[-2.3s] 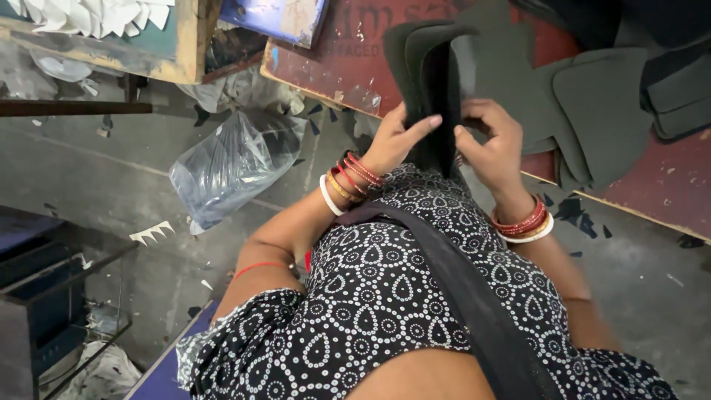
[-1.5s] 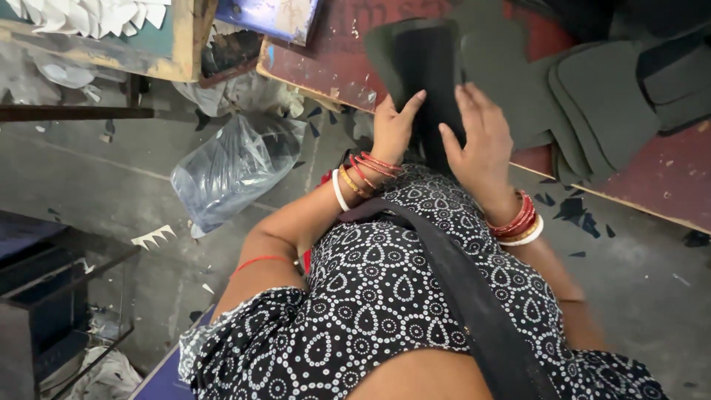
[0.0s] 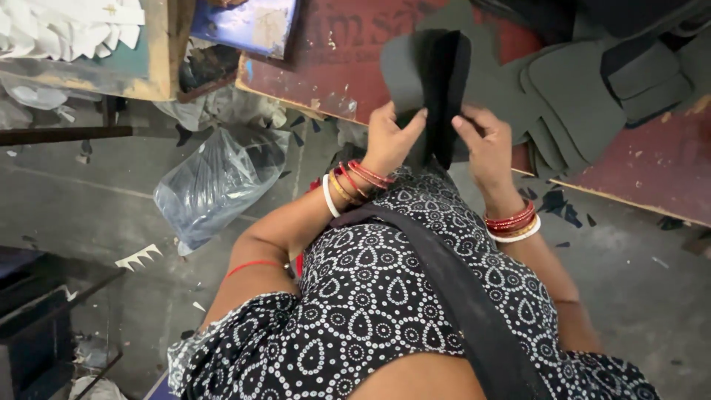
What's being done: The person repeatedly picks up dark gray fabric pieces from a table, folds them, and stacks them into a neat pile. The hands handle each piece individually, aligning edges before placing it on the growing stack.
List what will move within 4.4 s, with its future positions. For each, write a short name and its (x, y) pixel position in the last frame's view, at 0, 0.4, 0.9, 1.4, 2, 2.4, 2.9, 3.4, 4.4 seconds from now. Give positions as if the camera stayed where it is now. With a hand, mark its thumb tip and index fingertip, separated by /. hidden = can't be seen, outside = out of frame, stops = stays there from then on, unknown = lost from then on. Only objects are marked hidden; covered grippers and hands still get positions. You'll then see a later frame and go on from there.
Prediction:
small stack of dark fabric pieces: (416, 89) (401, 92) (378, 86) (391, 92) (494, 93) (562, 106) (576, 100) stops
loose pile of gray fabric pieces: (489, 72) (489, 72) (489, 72) (489, 72) (489, 72) (483, 82) (472, 67) (450, 72) (450, 72)
thick stack of dark fabric pieces: hidden hidden hidden hidden hidden hidden hidden outside (535, 0)
dark gray fabric piece: (455, 89) (601, 90) (583, 107) (583, 107) (583, 107) hidden hidden hidden hidden
dark gray fabric piece: hidden (436, 93) (511, 48) (468, 82) hidden hidden hidden hidden hidden
left hand: (426, 115)/(427, 109) (405, 105)/(406, 95) (388, 102)/(387, 89) (389, 114)/(391, 98) (410, 126)/(410, 95) (492, 131)/(502, 88) (476, 105)/(484, 76) (447, 119)/(451, 101) (447, 114)/(460, 92)
right hand: (457, 129)/(458, 111) (603, 121)/(620, 104) (509, 89)/(521, 81) (473, 92)/(503, 58) (526, 113)/(540, 86) (583, 105)/(613, 84) (583, 101)/(620, 87) outside (568, 29)/outside

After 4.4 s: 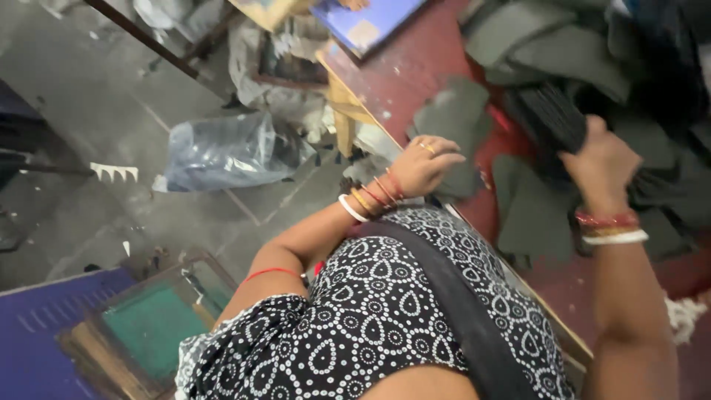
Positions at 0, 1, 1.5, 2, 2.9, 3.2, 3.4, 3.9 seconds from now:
thick stack of dark fabric pieces: (550, 120) (424, 92) (431, 74) (448, 65) (413, 38) (417, 73) (409, 92) (415, 97)
left hand: (440, 171)/(458, 158) (388, 115)/(392, 77) (402, 94)/(393, 47) (426, 75)/(429, 33) (405, 86)/(402, 48) (400, 100)/(399, 65) (403, 114)/(420, 94) (422, 117)/(426, 103)
right hand: (565, 156)/(598, 127) (458, 103)/(441, 66) (454, 86)/(468, 36) (468, 80)/(462, 37) (442, 70)/(470, 38) (427, 110)/(453, 79) (429, 124)/(449, 92) (413, 141)/(453, 112)

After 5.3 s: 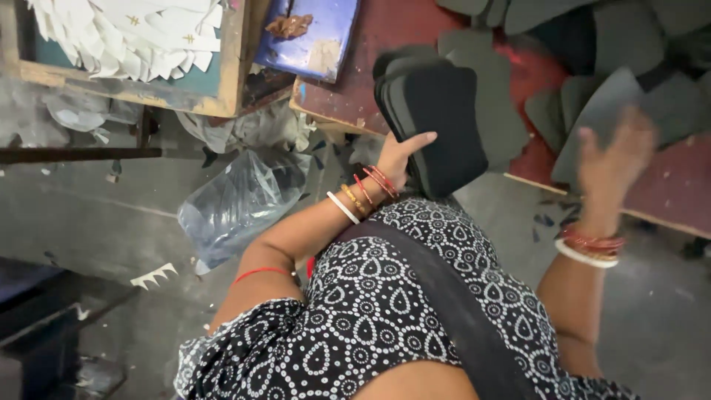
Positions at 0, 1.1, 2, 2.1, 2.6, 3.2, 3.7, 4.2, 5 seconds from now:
thick stack of dark fabric pieces: (433, 122) (417, 100) (390, 113) (397, 111) (415, 110) (378, 108) (417, 99) (414, 110) (407, 106)
dark gray fabric piece: (600, 122) (585, 136) hidden hidden hidden hidden hidden hidden hidden
dark gray fabric piece: hidden (452, 124) (595, 115) (595, 115) hidden hidden hidden hidden hidden
dark gray fabric piece: hidden hidden hidden hidden (515, 85) (587, 106) hidden hidden hidden
dark gray fabric piece: hidden hidden hidden hidden (440, 104) (521, 65) (566, 108) stops
dark gray fabric piece: hidden hidden hidden hidden hidden hidden hidden (471, 114) (449, 107)
left hand: (431, 133)/(432, 116) (429, 121)/(423, 98) (396, 125)/(391, 109) (398, 125)/(393, 109) (426, 122)/(421, 104) (391, 116)/(383, 106) (420, 123)/(412, 105) (427, 126)/(429, 110) (419, 120)/(417, 104)
right hand: (589, 131)/(629, 104) (479, 119)/(478, 91) (499, 99)/(501, 83) (482, 111)/(482, 96) (527, 107)/(546, 81) (510, 86)/(519, 75) (452, 114)/(465, 83) (481, 129)/(489, 110) (486, 120)/(498, 106)

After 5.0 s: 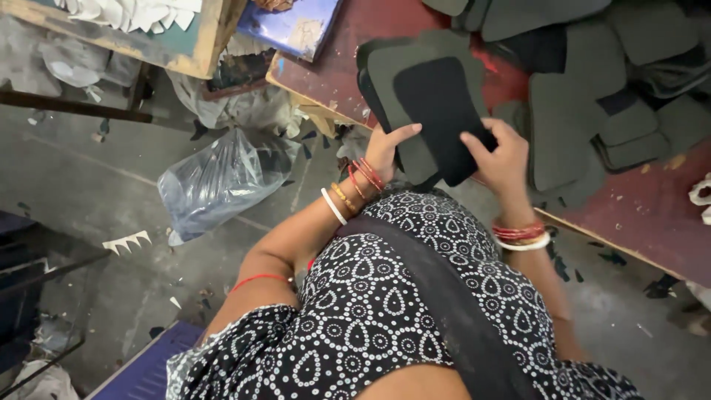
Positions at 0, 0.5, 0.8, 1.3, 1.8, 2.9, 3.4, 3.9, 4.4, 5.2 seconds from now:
thick stack of dark fabric pieces: (402, 111) (410, 107) (402, 106) (384, 102) (373, 106) (420, 111) (415, 109) (416, 112) (383, 108) (383, 112)
dark gray fabric piece: (444, 117) (438, 99) hidden hidden hidden hidden hidden hidden hidden hidden
dark gray fabric piece: hidden hidden (494, 99) (581, 131) (584, 142) (584, 142) (584, 142) hidden hidden hidden
dark gray fabric piece: hidden hidden (450, 88) (450, 88) (501, 94) hidden hidden hidden hidden hidden
dark gray fabric piece: hidden hidden hidden hidden hidden hidden (448, 143) (562, 148) (562, 148) hidden
dark gray fabric piece: hidden hidden hidden hidden hidden hidden (434, 83) (442, 107) (463, 97) hidden
left hand: (413, 127)/(412, 110) (398, 123)/(397, 103) (405, 118)/(411, 105) (390, 105)/(392, 96) (365, 120)/(374, 114) (413, 127)/(414, 107) (410, 118)/(426, 107) (425, 123)/(420, 107) (370, 114)/(375, 99) (388, 125)/(386, 108)
right hand: (479, 135)/(492, 122) (459, 125)/(472, 98) (516, 116)/(525, 109) (601, 140)/(618, 129) (497, 111)/(510, 91) (440, 131)/(465, 95) (479, 140)/(484, 126) (465, 127)/(499, 94) (473, 131)/(477, 113) (577, 142)/(585, 144)

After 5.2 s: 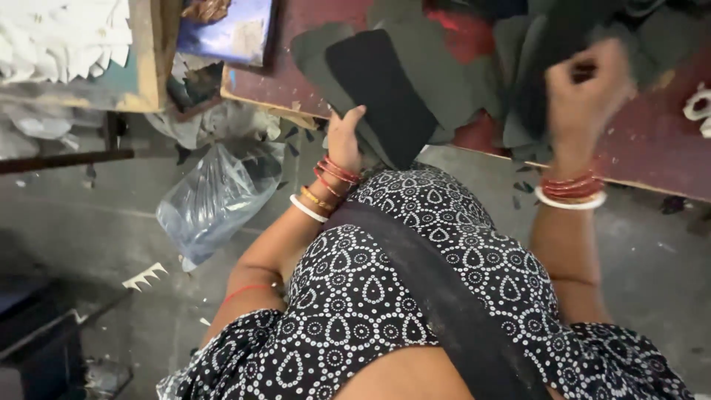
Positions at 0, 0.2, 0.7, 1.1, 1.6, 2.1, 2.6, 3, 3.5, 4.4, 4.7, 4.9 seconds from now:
thick stack of dark fabric pieces: (358, 94) (374, 91) (325, 93) (334, 88) (348, 86) (360, 86) (348, 83) (331, 80) (344, 78) (336, 80) (346, 81) (331, 78)
dark gray fabric piece: (553, 61) (575, 53) (511, 80) (511, 80) (511, 80) hidden hidden hidden hidden hidden hidden hidden
dark gray fabric piece: (383, 98) (400, 91) (410, 61) (381, 55) hidden hidden hidden hidden hidden hidden hidden hidden
dark gray fabric piece: hidden hidden hidden hidden (370, 90) (395, 85) (484, 71) (484, 71) (484, 71) hidden hidden hidden
dark gray fabric piece: hidden hidden hidden hidden hidden (369, 85) (372, 83) (390, 37) hidden hidden hidden hidden
dark gray fabric piece: hidden hidden hidden hidden hidden hidden hidden hidden (373, 55) (462, 69) stops
dark gray fabric piece: hidden hidden hidden hidden hidden hidden hidden hidden (356, 82) (391, 56) (398, 41) hidden
dark gray fabric piece: hidden hidden hidden hidden hidden hidden hidden hidden hidden hidden (347, 73) (372, 80)
left hand: (366, 106)/(359, 90) (375, 105)/(364, 85) (325, 111)/(320, 88) (325, 102)/(332, 80) (358, 108)/(355, 82) (371, 107)/(359, 84) (358, 101)/(341, 79) (328, 101)/(319, 78) (353, 98)/(340, 77) (325, 93)/(331, 77) (343, 97)/(346, 81) (345, 96)/(351, 82)
right hand: (560, 73)/(569, 73) (535, 89)/(554, 78) (441, 64)/(448, 56) (346, 117)/(352, 93) (395, 109)/(392, 95) (423, 97)/(424, 89) (408, 88)/(420, 72) (374, 92)/(378, 75) (414, 79)/(411, 67) (387, 91)/(390, 82) (365, 94)/(379, 69) (383, 95)/(386, 66)

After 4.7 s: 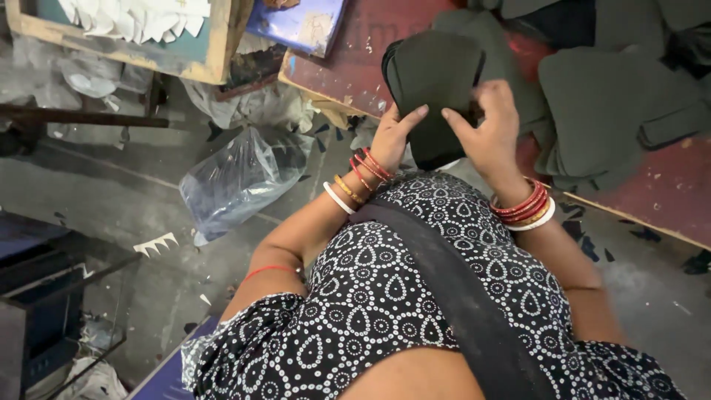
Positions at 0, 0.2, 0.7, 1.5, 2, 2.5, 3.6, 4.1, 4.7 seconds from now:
thick stack of dark fabric pieces: (431, 94) (412, 88) (440, 98) (426, 88) (433, 101) (433, 101) (440, 100) (422, 99) (427, 87)
dark gray fabric piece: (442, 89) (470, 101) (588, 111) (588, 111) (588, 111) hidden hidden hidden hidden
dark gray fabric piece: hidden hidden (459, 107) (493, 64) hidden hidden hidden hidden hidden
dark gray fabric piece: hidden hidden hidden hidden (475, 95) (583, 117) hidden hidden hidden
dark gray fabric piece: hidden hidden hidden hidden hidden (463, 103) (541, 82) (599, 120) (599, 120)
dark gray fabric piece: hidden hidden hidden hidden hidden hidden (444, 100) (457, 102) (476, 68)
left hand: (422, 109)/(426, 93) (423, 108)/(430, 95) (440, 111)/(444, 100) (417, 103)/(422, 92) (436, 112)/(437, 100) (434, 111)/(433, 98) (424, 104)/(433, 105) (418, 100)/(425, 100) (408, 103)/(422, 108)
right hand: (451, 111)/(473, 90) (468, 116)/(478, 88) (564, 114)/(609, 84) (444, 114)/(458, 97) (493, 110)/(495, 103) (494, 115)/(508, 103) (545, 113)/(558, 113) (475, 102)/(498, 74) (423, 121)/(433, 97)

